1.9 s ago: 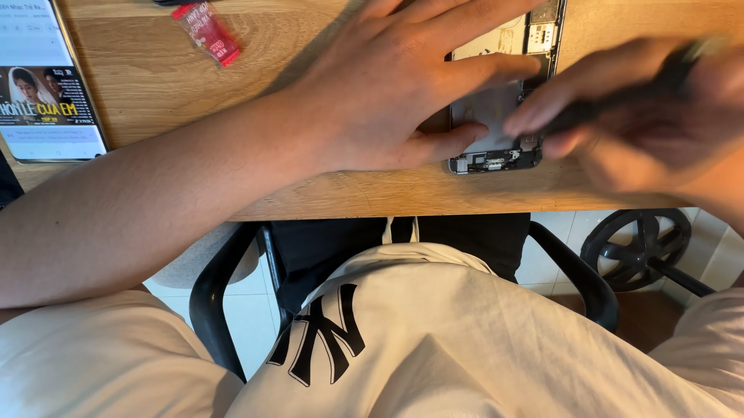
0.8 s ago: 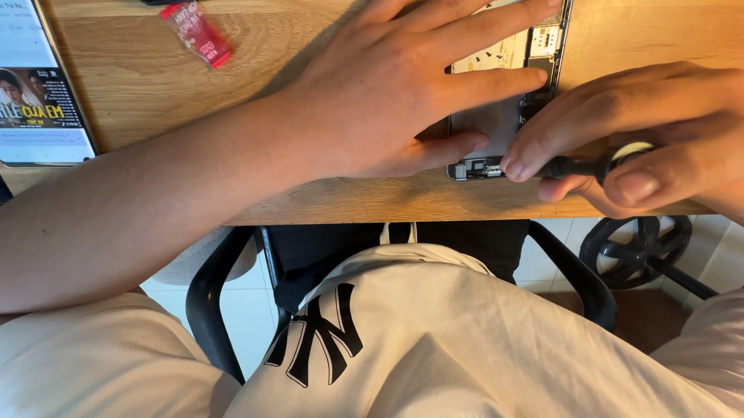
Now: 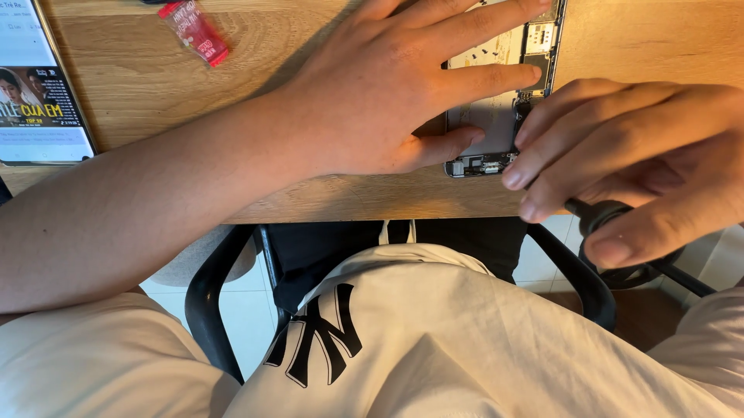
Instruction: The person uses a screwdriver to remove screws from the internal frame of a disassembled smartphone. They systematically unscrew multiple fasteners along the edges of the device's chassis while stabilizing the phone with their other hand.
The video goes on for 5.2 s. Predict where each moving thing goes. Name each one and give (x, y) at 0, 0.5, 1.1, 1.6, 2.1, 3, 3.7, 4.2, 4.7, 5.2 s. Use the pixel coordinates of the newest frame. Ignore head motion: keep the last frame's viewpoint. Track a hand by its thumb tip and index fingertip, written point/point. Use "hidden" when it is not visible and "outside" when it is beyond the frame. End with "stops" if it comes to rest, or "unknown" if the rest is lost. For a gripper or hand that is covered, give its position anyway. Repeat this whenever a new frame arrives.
black precision screwdriver: (570, 203) (567, 189) (635, 70) (618, 128) (555, 174) (548, 199) (549, 194) (546, 191) (568, 159) (645, 2)
left hand: (479, 129)/(531, 74) (467, 128)/(532, 71) (486, 133)/(521, 98) (495, 49)/(495, 53) (491, 108)/(531, 61) (478, 104)/(529, 57) (472, 101)/(529, 56) (478, 103)/(527, 62) (482, 109)/(527, 58) (483, 102)/(537, 51)
right hand: (589, 244)/(601, 254) (599, 239)/(604, 228) (582, 103)/(563, 83) (600, 174)/(533, 138) (589, 202)/(503, 172) (533, 243)/(578, 239) (585, 236)/(586, 231) (539, 234)/(581, 226) (625, 163)/(508, 169) (624, 17)/(606, 2)

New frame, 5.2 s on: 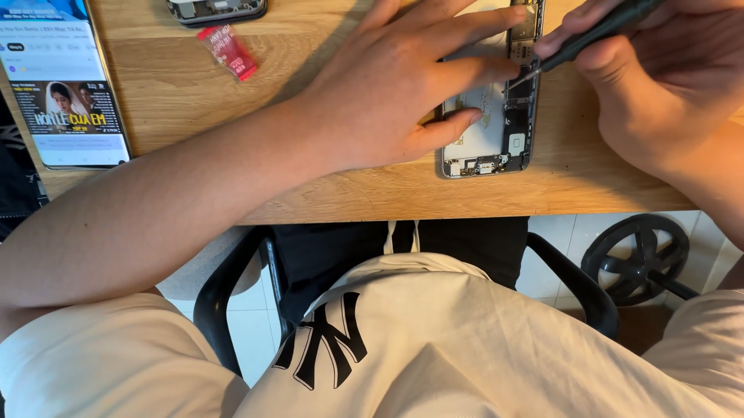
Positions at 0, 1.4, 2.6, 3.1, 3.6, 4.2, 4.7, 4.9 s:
black precision screwdriver: (602, 31) (556, 161) (554, 184) (550, 183) (570, 144) (603, 48) (545, 160) (543, 162)
left hand: (475, 114)/(518, 71) (465, 143)/(520, 109) (458, 146)/(525, 112) (456, 148)/(529, 114) (462, 144)/(529, 110) (493, 99)/(489, 95) (479, 125)/(508, 88) (477, 122)/(504, 90)
right hand: (586, 43)/(573, 32) (582, 178)/(518, 163) (598, 226)/(541, 176) (602, 231)/(544, 169) (594, 141)/(522, 152) (583, 65)/(570, 51) (561, 179)/(506, 165) (545, 184)/(504, 166)

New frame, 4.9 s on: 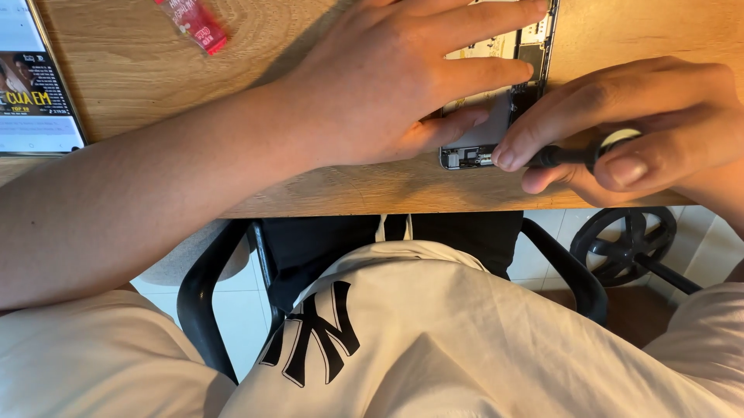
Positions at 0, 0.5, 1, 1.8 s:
black precision screwdriver: (563, 156) (564, 164) (564, 203) (561, 182)
right hand: (563, 181)/(517, 159) (595, 187)/(514, 162) (595, 258)/(583, 252) (588, 239)/(592, 217)

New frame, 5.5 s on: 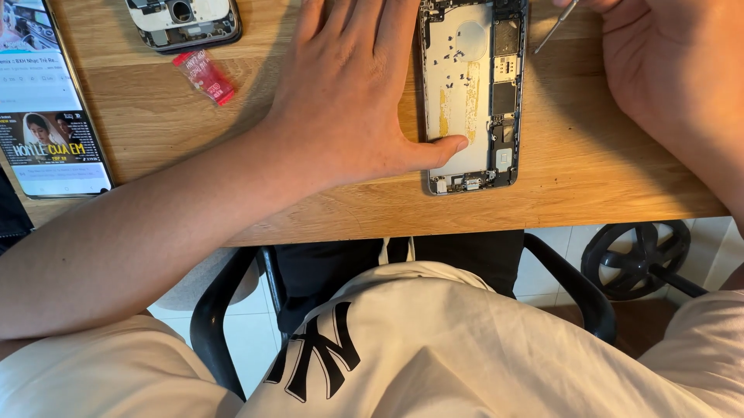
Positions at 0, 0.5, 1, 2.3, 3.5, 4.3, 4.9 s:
black precision screwdriver: hidden outside outside (580, 10) (589, 38) (576, 119) (499, 175)
left hand: (465, 145)/outside (468, 144)/outside (468, 144)/outside (480, 128)/(466, 21) (477, 100)/(477, 95) (461, 104)/(486, 63) (459, 98)/(483, 56)

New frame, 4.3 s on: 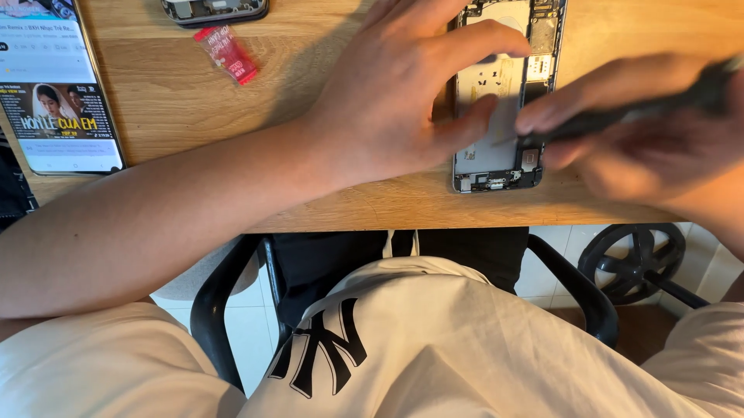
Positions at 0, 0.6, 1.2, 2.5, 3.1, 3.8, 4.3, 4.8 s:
black precision screwdriver: (610, 116) (529, 169) (525, 202) (524, 221) (610, 84) (612, 29) (616, 37) (619, 37)
left hand: (490, 97)/(522, 56) (486, 92)/(516, 49) (471, 84)/(516, 53) (468, 85)/(514, 53) (449, 59)/(520, 19) (482, 89)/(490, 74) (499, 97)/(493, 93) (500, 95)/(495, 93)
right hand: (562, 116)/(579, 85) (500, 200)/(549, 165) (556, 245)/(489, 189) (561, 268)/(490, 208) (577, 100)/(544, 108) (563, 56)/(555, 45) (574, 64)/(568, 45) (569, 64)/(564, 51)

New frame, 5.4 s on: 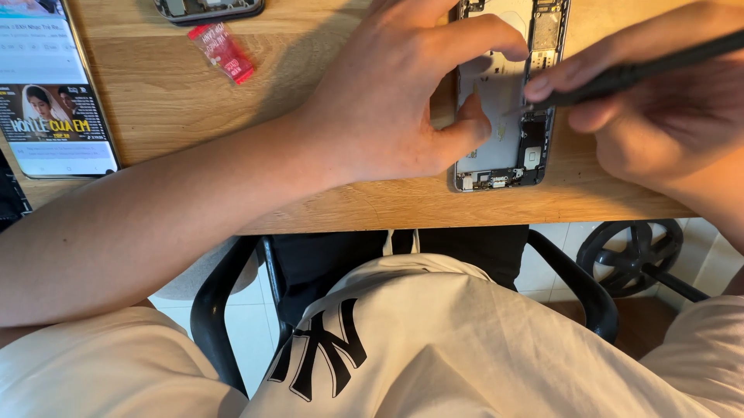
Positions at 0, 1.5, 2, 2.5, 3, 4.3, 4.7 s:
black precision screwdriver: (622, 77) (535, 207) (545, 203) (547, 207) (551, 216) (615, 30) (614, 17)
left hand: (479, 112)/(511, 59) (458, 85)/(503, 61) (456, 84)/(502, 56) (455, 88)/(502, 61) (454, 84)/(504, 54) (475, 88)/(502, 63) (504, 96)/(492, 85)
right hand: (578, 100)/(559, 79) (592, 253)/(534, 206) (599, 243)/(512, 196) (604, 244)/(516, 199) (597, 258)/(509, 212) (564, 44)/(556, 45) (607, 28)/(594, 12)

